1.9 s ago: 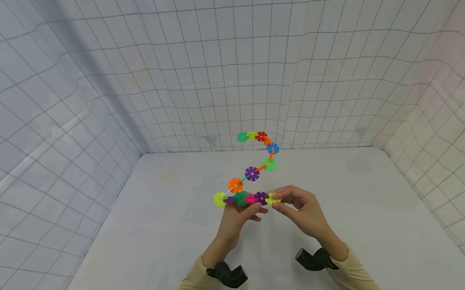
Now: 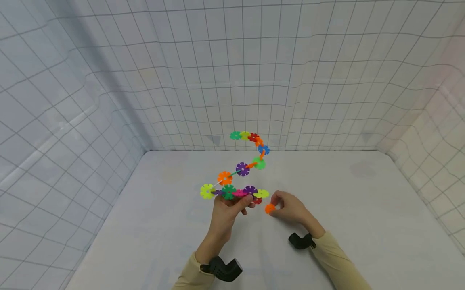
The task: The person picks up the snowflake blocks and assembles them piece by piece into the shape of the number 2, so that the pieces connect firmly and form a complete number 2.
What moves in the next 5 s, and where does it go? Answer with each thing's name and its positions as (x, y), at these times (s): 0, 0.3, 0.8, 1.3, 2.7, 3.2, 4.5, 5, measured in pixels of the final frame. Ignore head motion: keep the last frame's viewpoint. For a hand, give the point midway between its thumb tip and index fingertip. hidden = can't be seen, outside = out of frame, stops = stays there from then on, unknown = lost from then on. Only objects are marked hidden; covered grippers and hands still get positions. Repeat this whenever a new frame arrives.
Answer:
orange snowflake block: (270, 209) (269, 212) (278, 196) (284, 196) (280, 201) (278, 200) (279, 202) (272, 196)
left hand: (244, 194) (244, 194) (243, 195) (243, 196) (247, 199) (249, 200) (250, 203) (244, 196)
right hand: (264, 208) (264, 210) (270, 194) (273, 193) (272, 201) (272, 201) (271, 204) (270, 194)

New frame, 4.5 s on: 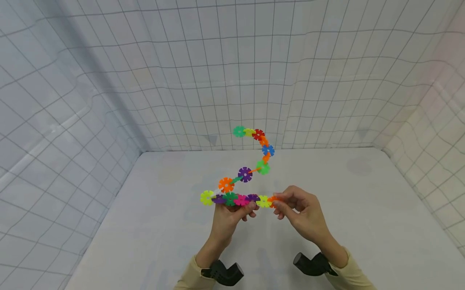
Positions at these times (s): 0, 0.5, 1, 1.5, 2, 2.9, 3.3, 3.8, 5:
multicolored snowflake block assembly shaped like a 2: (245, 174) (240, 171) (228, 166) (228, 165) (228, 165) (230, 166) (231, 167) (231, 167) (235, 169)
orange snowflake block: (275, 201) (269, 195) (259, 188) (259, 188) (260, 188) (260, 188) (260, 190) (261, 190) (265, 193)
red snowflake block: (254, 199) (254, 199) (254, 199) (254, 197) (261, 206) (274, 195) (276, 192) (276, 193) (277, 196)
left hand: (247, 202) (241, 196) (231, 189) (232, 190) (232, 191) (234, 192) (234, 191) (233, 192) (237, 195)
right hand: (268, 203) (267, 193) (253, 196) (246, 196) (252, 207) (265, 193) (270, 190) (271, 193) (270, 197)

